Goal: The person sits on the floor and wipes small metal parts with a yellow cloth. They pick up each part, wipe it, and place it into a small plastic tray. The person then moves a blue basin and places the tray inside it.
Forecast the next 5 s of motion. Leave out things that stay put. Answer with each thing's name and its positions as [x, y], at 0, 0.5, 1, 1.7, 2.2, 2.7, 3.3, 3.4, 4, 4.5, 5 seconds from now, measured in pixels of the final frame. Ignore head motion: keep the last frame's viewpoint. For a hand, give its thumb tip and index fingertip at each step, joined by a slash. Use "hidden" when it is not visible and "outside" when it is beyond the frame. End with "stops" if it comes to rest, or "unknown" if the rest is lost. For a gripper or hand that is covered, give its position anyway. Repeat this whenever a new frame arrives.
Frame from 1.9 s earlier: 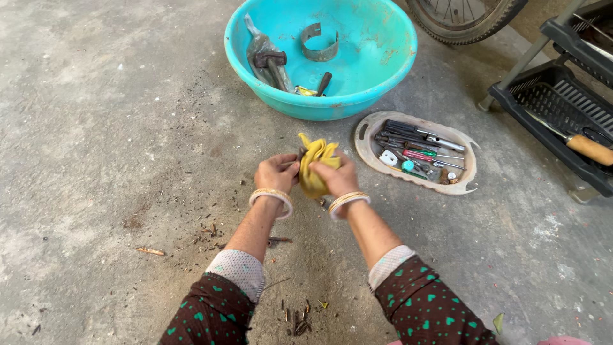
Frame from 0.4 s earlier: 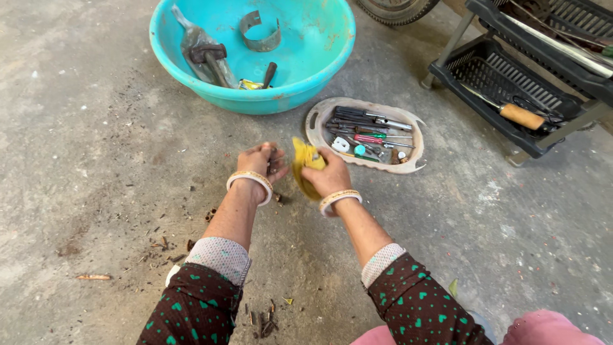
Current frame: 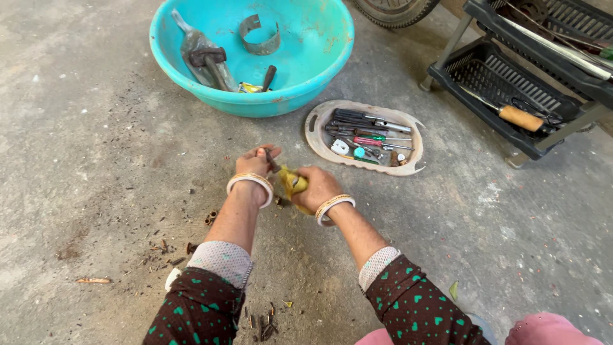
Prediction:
yellow cloth: [292, 183] [292, 176] [280, 145] [303, 182] [363, 189] [395, 189] [397, 184] [393, 184] [373, 175] [359, 170] [314, 172]
rusty metal socket piece: [271, 160] [263, 161] [267, 157] [280, 146] [348, 149] [396, 139] [401, 131] stops
left hand: [261, 152]/[273, 149] [249, 152]/[259, 155] [272, 164]/[269, 145] [284, 149]/[286, 142] [351, 155]/[346, 151] [399, 148]/[390, 140] [385, 144]/[387, 127] [382, 147]/[385, 132] [341, 155]/[318, 135] [316, 151]/[315, 134] [268, 197]/[278, 189]
right hand: [294, 201]/[294, 181] [291, 196]/[296, 171] [288, 172]/[285, 143] [305, 194]/[309, 174] [365, 185]/[366, 175] [397, 181]/[395, 171] [397, 176]/[396, 168] [395, 176]/[394, 168] [379, 165]/[375, 165] [363, 161]/[361, 158] [315, 163]/[315, 160]

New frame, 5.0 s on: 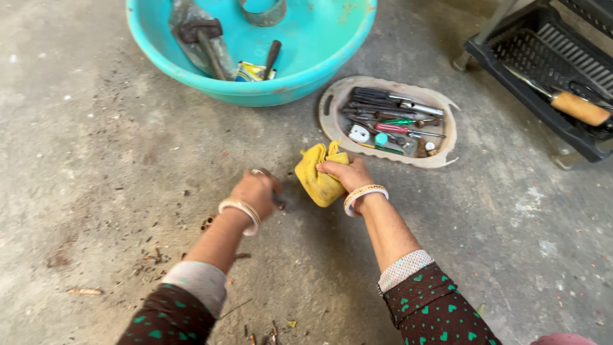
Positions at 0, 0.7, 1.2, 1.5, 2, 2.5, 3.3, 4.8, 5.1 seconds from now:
yellow cloth: [319, 174] [267, 151] [292, 129] [260, 135] [246, 129] [306, 136] [257, 128] [263, 148] [316, 185]
rusty metal socket piece: [279, 203] [255, 173] [242, 155] [240, 152] [238, 146] [235, 140] [232, 166] hidden [272, 151]
left hand: [267, 200]/[279, 190] [258, 171]/[258, 164] [245, 159]/[243, 149] [242, 140]/[247, 134] [246, 141]/[245, 127] [227, 141]/[224, 131] [245, 162]/[249, 155] [257, 159]/[256, 140] [280, 154]/[278, 145]
right hand: [320, 165]/[321, 159] [271, 171]/[276, 145] [287, 139]/[307, 114] [259, 158]/[274, 129] [251, 161]/[253, 125] [305, 141]/[321, 125] [260, 147]/[263, 110] [265, 178]/[265, 151] [315, 191]/[320, 170]

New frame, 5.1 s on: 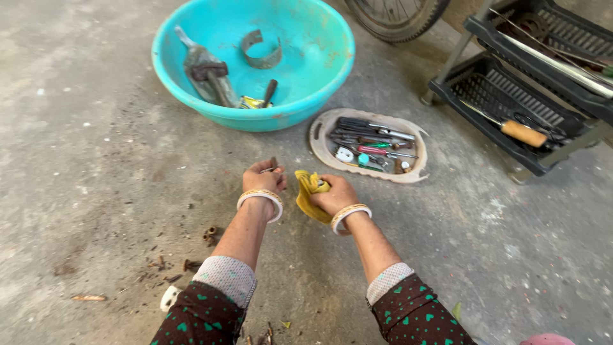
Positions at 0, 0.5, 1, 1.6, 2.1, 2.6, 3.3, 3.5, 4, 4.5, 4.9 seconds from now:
yellow cloth: [310, 194] [348, 190] [379, 196] [365, 182] [289, 187] [256, 209] [254, 177] [262, 173] [266, 157] [285, 157] [280, 177]
rusty metal socket piece: [271, 166] [333, 157] [379, 155] [390, 165] stops
short rusty metal tube: [211, 231] [211, 231] [211, 231] [211, 231] hidden hidden hidden hidden hidden [263, 175] [255, 170]
left hand: [278, 168]/[276, 162] [334, 165]/[327, 158] [377, 166]/[375, 156] [349, 158]/[356, 151] [255, 176]/[256, 168] [227, 234]/[216, 226] [248, 188]/[247, 185] [249, 177]/[252, 173] [253, 173]/[255, 167] [262, 174]/[264, 167] [255, 171]/[252, 163]
right hand: [310, 198]/[313, 181] [349, 192]/[354, 175] [376, 186]/[376, 180] [364, 178]/[362, 169] [292, 186]/[293, 171] [253, 218]/[264, 191] [247, 199]/[257, 171] [259, 195]/[265, 163] [263, 180]/[272, 156] [279, 176]/[292, 153] [275, 194]/[282, 171]

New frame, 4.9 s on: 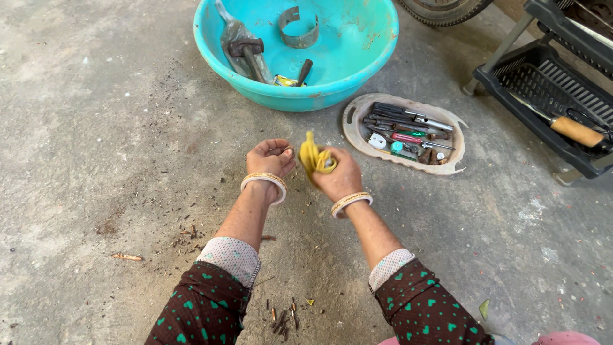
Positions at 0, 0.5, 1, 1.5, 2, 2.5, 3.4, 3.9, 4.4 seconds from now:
yellow cloth: [314, 158] [317, 159] [345, 151] [346, 165] [335, 157] [332, 140] [341, 124] stops
short rusty metal tube: [289, 149] [294, 157] [317, 174] [314, 172] [316, 159] [319, 155] [324, 145] [321, 147] [318, 149]
left hand: [289, 150]/[287, 142] [295, 159]/[289, 144] [292, 176]/[293, 165] [317, 179]/[311, 169] [315, 152]/[320, 151] [316, 145]/[320, 140] [320, 146]/[320, 142] [321, 150]/[322, 140] [321, 154]/[319, 141]
right hand: [308, 175]/[317, 153] [310, 177]/[319, 156] [345, 160]/[351, 145] [347, 173]/[354, 159] [337, 171]/[339, 151] [333, 159]/[339, 139] [338, 141]/[349, 116] [341, 143]/[352, 118] [340, 145]/[349, 121]

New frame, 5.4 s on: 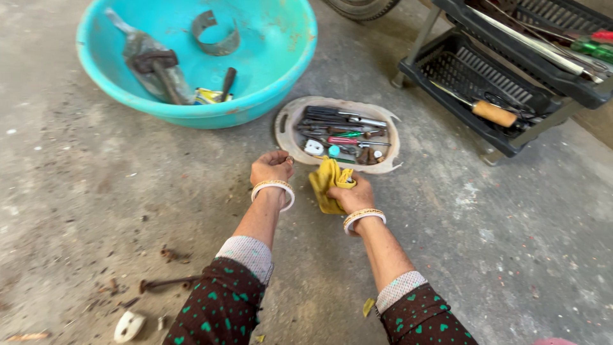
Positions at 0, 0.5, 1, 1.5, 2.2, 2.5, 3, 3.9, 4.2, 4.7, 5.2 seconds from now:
yellow cloth: [329, 185] [327, 180] [303, 172] [246, 175] [179, 218] [148, 233] [163, 237] [195, 206] [182, 196] [209, 192] [211, 176]
short rusty metal tube: [288, 159] [305, 142] stops
short rusty metal tube: [169, 254] [169, 254] [169, 254] [169, 254] hidden hidden hidden hidden [185, 208] [194, 202] [188, 188]
left hand: [290, 162]/[287, 153] [300, 146]/[299, 136] [265, 150]/[256, 138] [215, 159]/[201, 152] [156, 200]/[142, 195] [136, 218]/[122, 215] [149, 231]/[145, 225] [178, 226]/[180, 226] [176, 200]/[187, 201] [187, 196]/[193, 201] [183, 186]/[189, 186]
right hand: [329, 192]/[334, 177] [330, 190]/[335, 175] [292, 182]/[307, 169] [234, 194]/[248, 167] [167, 248]/[181, 214] [135, 268]/[147, 227] [162, 259]/[162, 237] [192, 211]/[204, 192] [181, 212]/[175, 176] [198, 206]/[204, 176] [202, 184]/[220, 162]

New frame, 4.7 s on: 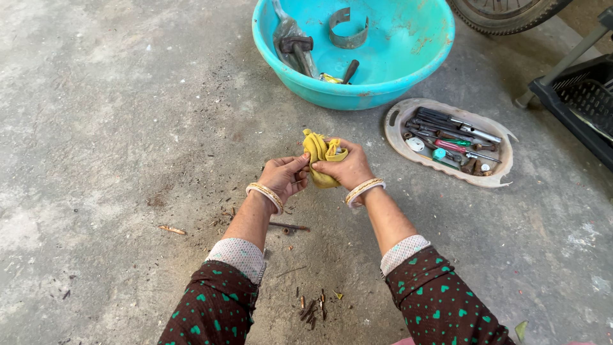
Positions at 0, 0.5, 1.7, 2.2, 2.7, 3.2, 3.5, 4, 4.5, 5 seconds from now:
yellow cloth: [323, 157] [328, 144] [321, 134] [314, 136] [334, 141] [340, 146] [346, 137] [351, 156] [357, 154] [359, 151]
short rusty metal tube: [307, 163] [305, 150] hidden hidden [311, 147] [322, 144] [320, 143] [339, 146] [342, 144] [345, 141]
left hand: [305, 156]/[307, 162] [304, 146]/[307, 148] [311, 140]/[313, 132] [305, 145]/[307, 135] [309, 145]/[311, 139] [319, 143]/[322, 137] [317, 144]/[321, 137] [335, 147]/[337, 142] [342, 151]/[341, 142] [341, 142]/[344, 137]
right hand: [313, 166]/[320, 143] [321, 148]/[336, 134] [322, 157]/[327, 130] [315, 160]/[318, 134] [328, 146]/[338, 134] [333, 156]/[345, 138] [340, 149]/[355, 130] [343, 160]/[361, 148] [350, 160]/[352, 140] [355, 162]/[359, 140]

